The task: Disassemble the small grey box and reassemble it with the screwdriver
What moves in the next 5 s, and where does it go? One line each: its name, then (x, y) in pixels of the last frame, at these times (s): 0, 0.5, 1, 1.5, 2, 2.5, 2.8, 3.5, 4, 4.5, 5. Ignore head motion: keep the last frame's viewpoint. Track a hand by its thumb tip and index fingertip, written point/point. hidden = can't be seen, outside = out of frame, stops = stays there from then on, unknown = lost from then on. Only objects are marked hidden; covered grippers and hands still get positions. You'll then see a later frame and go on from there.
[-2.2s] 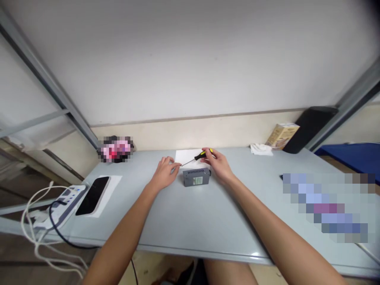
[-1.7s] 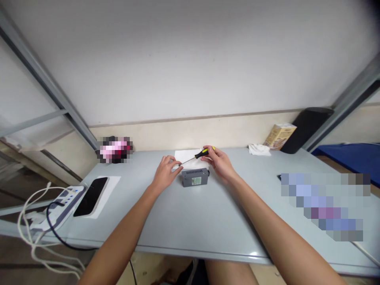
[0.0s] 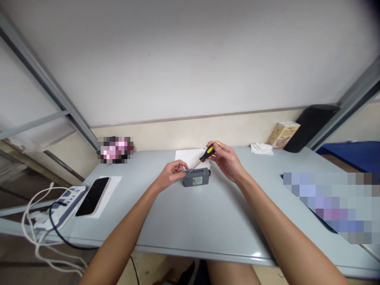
black and yellow screwdriver: (205, 156) (205, 155) (201, 154) (198, 157) (199, 156) (199, 155) (201, 154) (198, 155) (199, 157) stops
tiny black screw: hidden hidden hidden hidden hidden (182, 162) (183, 162) (181, 164) (180, 166) (181, 170) hidden
left hand: (187, 174)/(187, 171) (186, 175)/(188, 173) (172, 161)/(174, 162) (178, 168)/(182, 165) (177, 167)/(182, 165) (176, 168)/(182, 166) (177, 166)/(181, 165) (179, 166)/(181, 166) (175, 165)/(179, 165) (179, 172)/(182, 170) (180, 171)/(182, 171)
right hand: (214, 144)/(208, 148) (214, 143)/(208, 148) (209, 146)/(206, 148) (204, 150)/(201, 152) (205, 149)/(202, 151) (207, 148)/(203, 149) (210, 146)/(205, 148) (207, 148)/(202, 150) (206, 149)/(202, 151) stops

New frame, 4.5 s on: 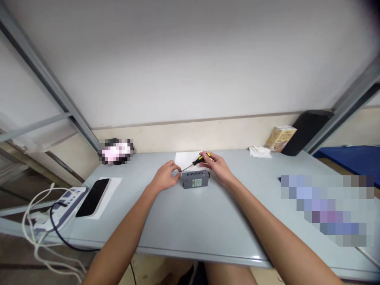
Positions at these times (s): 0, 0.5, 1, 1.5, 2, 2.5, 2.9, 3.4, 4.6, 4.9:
black and yellow screwdriver: (197, 161) (198, 160) (198, 160) (199, 159) (199, 157) (198, 157) (199, 157) (199, 156) (204, 152) (220, 150)
tiny black screw: (181, 172) hidden hidden hidden hidden hidden hidden hidden (183, 164) (199, 164)
left hand: (179, 173)/(182, 172) (180, 173)/(182, 173) (180, 170)/(181, 171) (181, 169)/(179, 173) (181, 168)/(181, 171) (181, 169)/(181, 171) (180, 168)/(181, 170) (182, 168)/(183, 170) (179, 163)/(181, 157) (179, 163)/(183, 159)
right hand: (203, 154)/(200, 155) (204, 153)/(201, 155) (205, 152)/(201, 154) (206, 151)/(202, 152) (207, 150)/(202, 152) (206, 150)/(202, 153) (206, 149)/(202, 152) (208, 148)/(203, 151) (214, 143)/(209, 145) (234, 135)/(226, 142)

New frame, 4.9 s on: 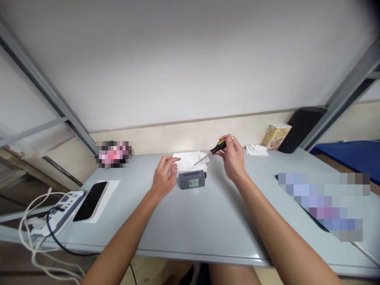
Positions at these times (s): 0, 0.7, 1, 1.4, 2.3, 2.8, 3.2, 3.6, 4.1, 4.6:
black and yellow screwdriver: (215, 150) (221, 153) (219, 154) (213, 155) (219, 154) (223, 154) stops
tiny black screw: (195, 165) (204, 171) (205, 171) hidden hidden hidden hidden hidden hidden hidden
left hand: (174, 164)/(180, 160) (197, 180)/(202, 173) (197, 180)/(202, 173) (197, 180)/(202, 175) (196, 180)/(203, 176) (185, 176)/(194, 173) (186, 182)/(188, 179) (184, 171)/(180, 171) (185, 174)/(183, 175) (185, 195)/(189, 173)
right hand: (228, 135)/(221, 142) (232, 134)/(225, 143) (226, 136)/(221, 145) (218, 141)/(210, 142) (227, 135)/(220, 146) (234, 137)/(228, 147) stops

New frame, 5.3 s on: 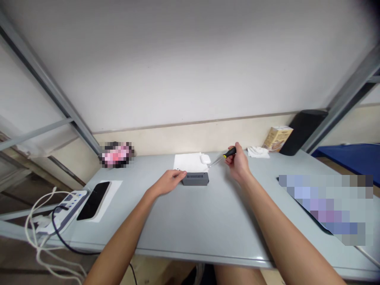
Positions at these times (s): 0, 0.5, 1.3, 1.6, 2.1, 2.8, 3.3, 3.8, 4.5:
black and yellow screwdriver: (226, 155) (215, 159) (196, 160) (197, 160) (197, 159) (198, 158) (199, 157) (207, 152) (204, 159)
tiny black screw: (178, 169) (178, 169) (179, 168) (180, 168) (180, 167) (181, 165) (181, 165) (187, 162) (186, 174)
left hand: (187, 172)/(183, 184) (179, 166)/(184, 178) (178, 170)/(180, 168) (179, 170)/(180, 171) (178, 169)/(180, 169) (179, 168)/(181, 169) (180, 168)/(182, 168) (178, 165)/(182, 166) (186, 172)/(185, 177)
right hand: (235, 141)/(230, 149) (226, 141)/(220, 151) (201, 154)/(198, 157) (204, 152)/(200, 156) (204, 151)/(200, 155) (206, 150)/(202, 154) (207, 149)/(202, 153) (221, 141)/(213, 147) (213, 145)/(207, 153)

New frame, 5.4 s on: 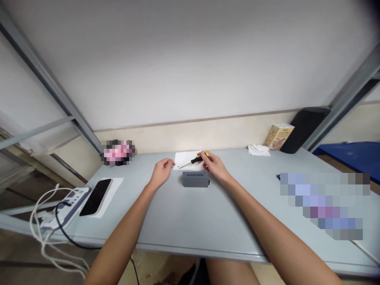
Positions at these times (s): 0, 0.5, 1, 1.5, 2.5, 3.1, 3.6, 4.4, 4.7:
black and yellow screwdriver: (195, 160) (195, 158) (196, 157) (196, 156) (201, 153) (203, 152) (218, 150) (222, 150) (219, 152)
tiny black screw: (179, 168) (178, 165) (178, 163) (179, 163) (182, 160) (183, 160) (190, 162) (202, 166) (201, 170)
left hand: (172, 161)/(175, 166) (177, 167)/(178, 165) (177, 165)/(178, 165) (178, 165)/(179, 164) (181, 163)/(182, 163) (182, 162)/(183, 162) (192, 171)/(194, 161) (195, 179)/(201, 171) (195, 179)/(201, 172)
right hand: (201, 152)/(198, 156) (202, 152)/(198, 155) (203, 150)/(199, 154) (205, 149)/(200, 153) (211, 144)/(205, 148) (217, 141)/(209, 145) (236, 132)/(226, 138) (238, 130)/(228, 138) (234, 131)/(224, 139)

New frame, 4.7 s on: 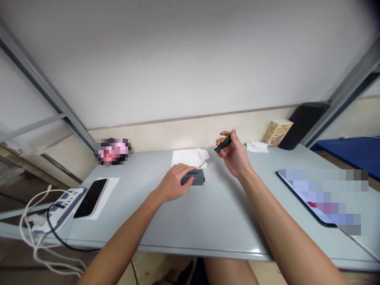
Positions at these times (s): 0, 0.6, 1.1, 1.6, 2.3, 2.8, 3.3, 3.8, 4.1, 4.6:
black and yellow screwdriver: (217, 150) (215, 151) (211, 151) (212, 150) (212, 154) (218, 151) (225, 158) (222, 162) (217, 165) (206, 156)
left hand: (193, 177)/(199, 170) (194, 178)/(201, 170) (194, 178)/(200, 172) (194, 178)/(200, 173) (194, 178)/(203, 171) (188, 177)/(193, 168) (183, 177)/(183, 174) (179, 177)/(179, 172) (176, 172)/(181, 172) (176, 171)/(181, 172)
right hand: (233, 127)/(222, 136) (228, 131)/(217, 137) (222, 134)/(212, 130) (220, 132)/(214, 136) (224, 140)/(217, 147) (235, 142)/(227, 151) (244, 151)/(233, 157) (238, 152)/(229, 159) (233, 155)/(224, 160) (217, 144)/(211, 150)

